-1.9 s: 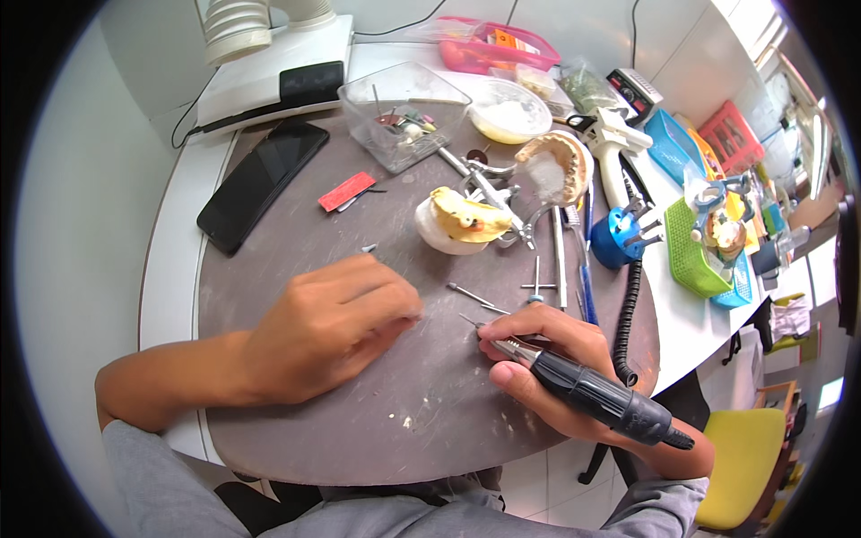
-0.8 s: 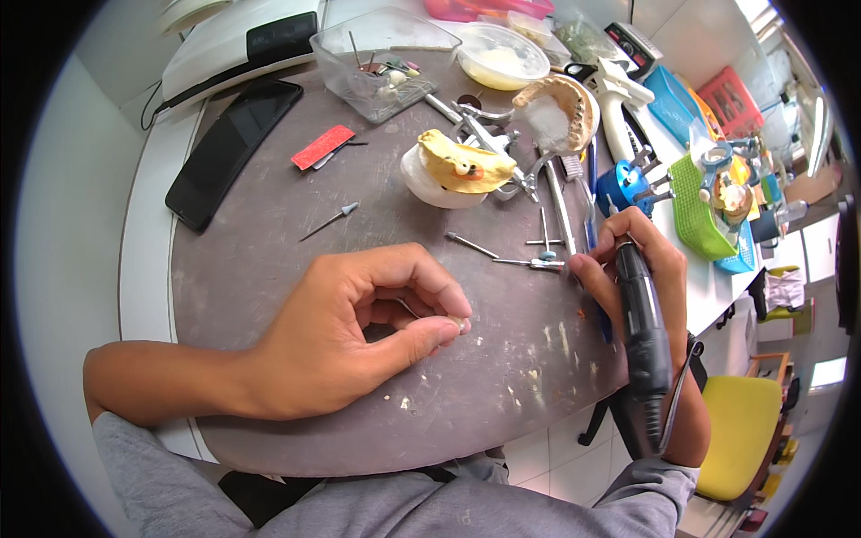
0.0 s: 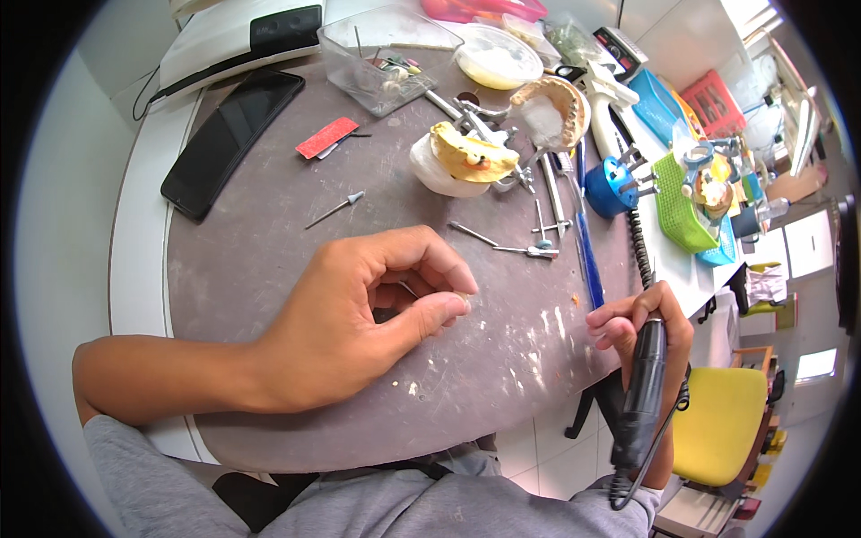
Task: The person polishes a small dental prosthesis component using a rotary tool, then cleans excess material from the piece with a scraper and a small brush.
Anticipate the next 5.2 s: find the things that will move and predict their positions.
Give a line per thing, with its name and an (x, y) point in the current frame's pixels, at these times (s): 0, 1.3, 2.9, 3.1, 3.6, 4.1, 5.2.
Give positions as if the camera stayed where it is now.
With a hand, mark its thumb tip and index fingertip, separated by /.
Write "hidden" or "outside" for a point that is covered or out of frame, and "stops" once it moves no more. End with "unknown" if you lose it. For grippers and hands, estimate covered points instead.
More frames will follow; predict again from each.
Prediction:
black and silver rotary handpiece: (643, 390) (609, 303) (595, 311) (600, 313) (594, 316) (597, 316) (590, 321)
small tooth-colored dental crown: (464, 299) (450, 260) (453, 266) (456, 268) (454, 269) hidden hidden
left hand: (452, 306)/(460, 294) (433, 273)/(433, 253) (434, 285)/(437, 260) stops
right hand: (605, 312)/(637, 324) (499, 309)/(524, 271) (480, 313)/(500, 273) stops

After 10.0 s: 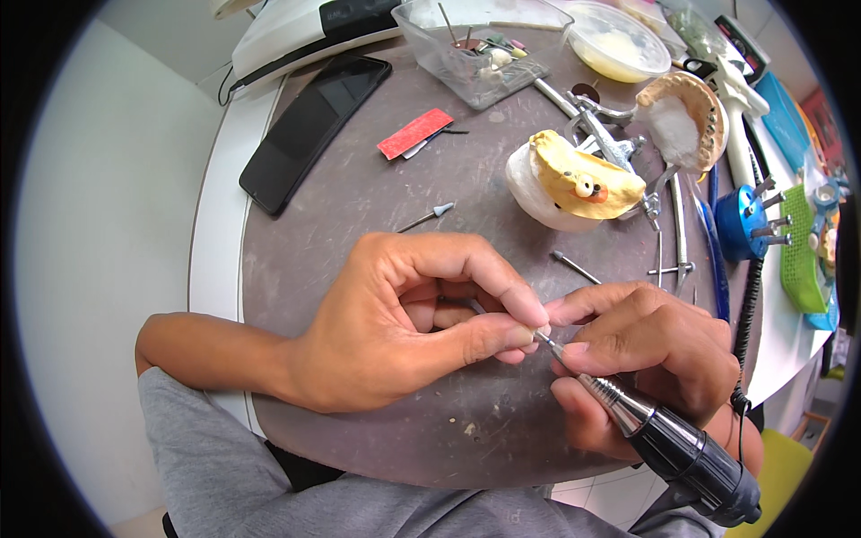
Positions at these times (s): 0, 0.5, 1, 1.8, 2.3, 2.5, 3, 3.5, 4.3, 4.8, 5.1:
black and silver rotary handpiece: (666, 440) (667, 441) (666, 441) (718, 411) (713, 414) (671, 418) (660, 418) (677, 405) (651, 426) (653, 418) (689, 437)
small tooth-colored dental crown: (542, 331) (541, 333) (540, 331) (550, 448) (541, 277) (550, 291) (557, 316) (574, 309) (548, 324) (548, 321) (550, 306)
left hand: (511, 340)/(526, 315) (510, 340)/(526, 315) (509, 339)/(525, 314) (510, 449)/(551, 410) (533, 295)/(550, 270) (536, 299)/(548, 273) (527, 324)/(537, 263) (490, 283)/(509, 237) (528, 330)/(530, 269) (523, 326)/(530, 265) (519, 321)/(532, 284)
right hand: (552, 389)/(578, 360) (552, 388)/(577, 358) (551, 386)/(576, 355) (623, 373)/(662, 325) (587, 357)/(635, 306) (564, 355)/(614, 323) (547, 346)/(616, 319) (574, 323)/(641, 297) (547, 335)/(617, 324) (550, 334)/(617, 321) (587, 394)/(607, 334)

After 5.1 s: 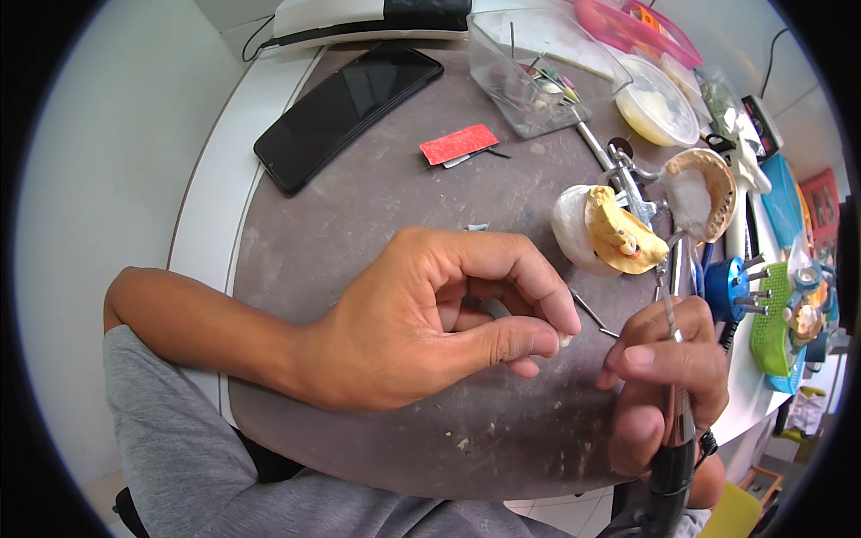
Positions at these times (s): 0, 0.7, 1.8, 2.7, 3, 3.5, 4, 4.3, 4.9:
black and silver rotary handpiece: (674, 455) (680, 442) (654, 441) (654, 438) (649, 450) (654, 453) (640, 454) (641, 458) (671, 449)
right hand: (590, 417)/(614, 369) (582, 415)/(628, 369) (560, 391)/(603, 363) (557, 397)/(597, 369) (548, 398)/(590, 373) (558, 394)/(595, 372) (551, 391)/(589, 374) (548, 394)/(587, 374) (580, 419)/(620, 375)

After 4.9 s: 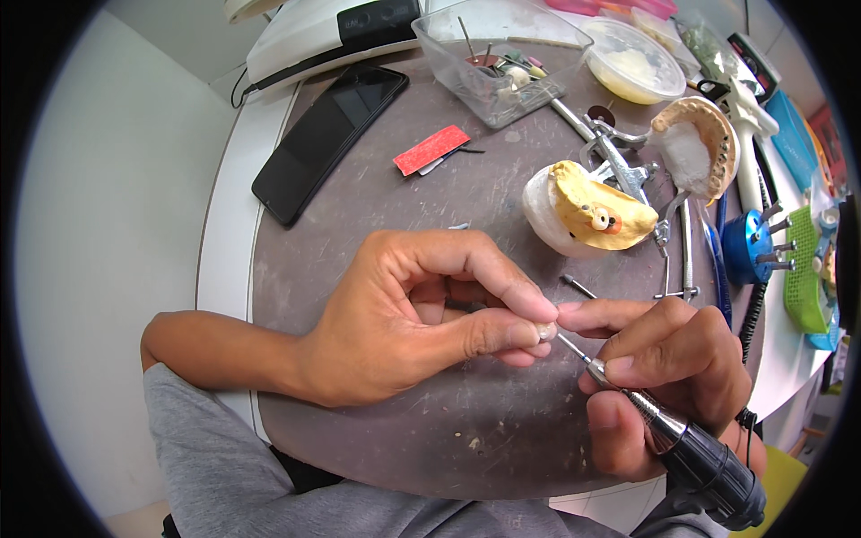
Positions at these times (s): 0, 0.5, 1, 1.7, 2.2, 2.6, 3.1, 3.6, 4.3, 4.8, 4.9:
black and silver rotary handpiece: (686, 452) (682, 450) (687, 434) (672, 462) (687, 465) (700, 444) (693, 441) (682, 444) (683, 437) (696, 461) (691, 460)
small tooth-colored dental crown: (546, 331) (549, 331) (547, 336) (540, 303) (546, 313) (551, 324) (550, 328) (550, 333) (551, 331) (554, 320) (549, 316)
left hand: (520, 334)/(532, 312) (523, 336)/(535, 314) (521, 341)/(534, 320) (518, 317)/(526, 284) (527, 327)/(539, 297) (524, 341)/(532, 314) (522, 340)/(535, 316) (519, 347)/(531, 323) (520, 346)/(530, 317) (529, 320)/(547, 299) (528, 314)/(542, 293)
right hand: (582, 418)/(625, 368) (569, 408)/(609, 370) (565, 393)/(600, 359) (566, 422)/(608, 372) (586, 424)/(631, 376) (588, 414)/(627, 366) (576, 403)/(612, 364) (562, 401)/(599, 361) (565, 402)/(601, 362) (590, 446)/(634, 384) (586, 441)/(629, 383)

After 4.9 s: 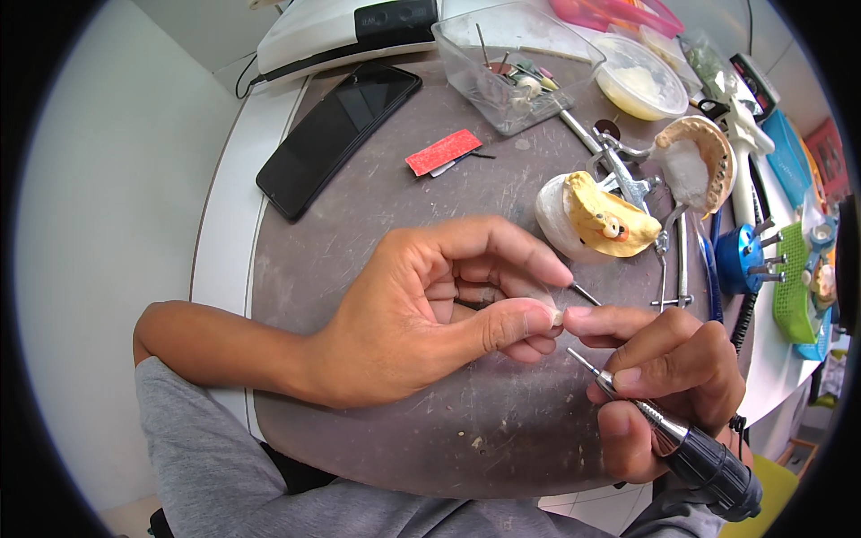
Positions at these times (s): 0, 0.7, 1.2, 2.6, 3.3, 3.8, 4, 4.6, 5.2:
black and silver rotary handpiece: (691, 451) (699, 435) (686, 436) (686, 427) (694, 430) (681, 430) (684, 431) (697, 430) (708, 428)
left hand: (537, 315)/(548, 296) (534, 333)/(547, 308) (532, 342)/(549, 316) unknown
right hand: (592, 436)/(632, 381) (594, 412)/(631, 364) (575, 401)/(611, 364) (575, 391)/(612, 355) (587, 402)/(619, 360) (575, 392)/(607, 357) (575, 391)/(608, 357) (591, 404)/(627, 358) (647, 426)/(691, 358)

